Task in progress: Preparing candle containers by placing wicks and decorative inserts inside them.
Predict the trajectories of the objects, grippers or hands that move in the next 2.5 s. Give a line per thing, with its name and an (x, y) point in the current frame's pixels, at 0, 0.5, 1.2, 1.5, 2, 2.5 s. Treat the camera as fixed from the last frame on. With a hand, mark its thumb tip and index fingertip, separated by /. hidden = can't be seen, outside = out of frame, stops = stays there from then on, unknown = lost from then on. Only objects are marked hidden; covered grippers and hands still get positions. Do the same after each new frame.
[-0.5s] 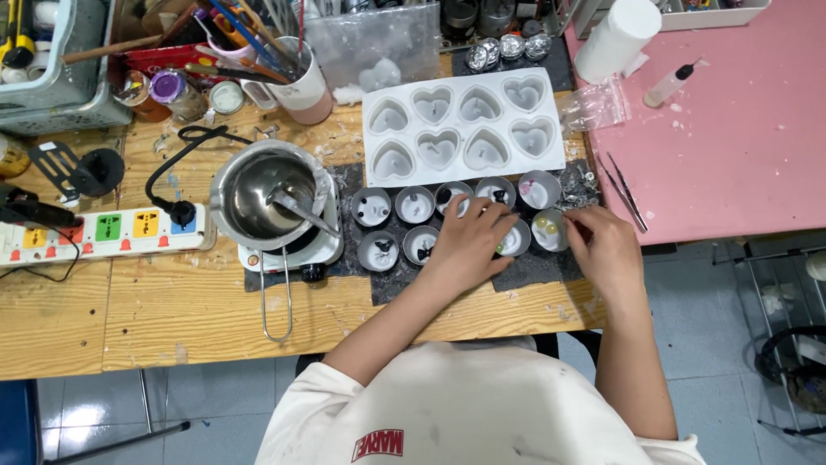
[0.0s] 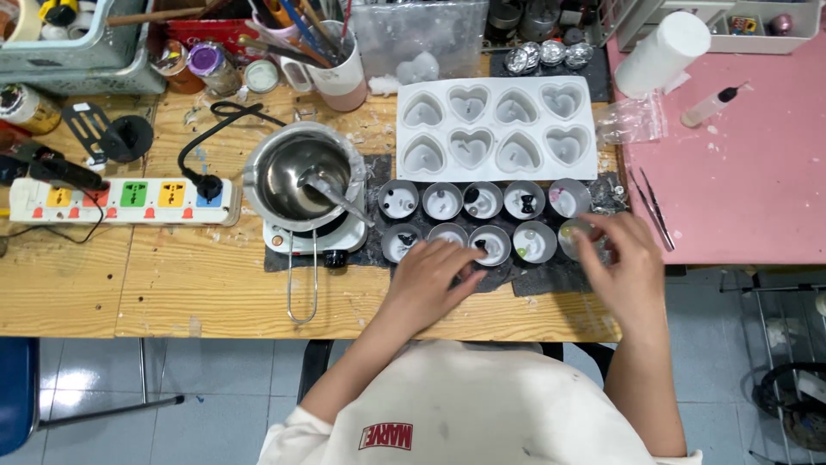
gray candle cup with dark insert: (401, 243) (401, 243) (471, 213) (560, 205) (567, 229) (575, 232)
gray candle cup with black bow: (447, 238) (447, 238) (447, 238) (447, 242) (415, 244) (398, 240)
left hand: (482, 277)/(481, 258) (401, 285)/(393, 266) (413, 282)/(405, 262) (454, 271)/(430, 222) (426, 265)/(405, 218) (472, 270)/(453, 219)
right hand: (575, 235)/(582, 218) (404, 265)/(421, 219) (461, 245)/(486, 199) (541, 229)/(583, 193) (547, 250)/(588, 214) (553, 254)/(598, 218)

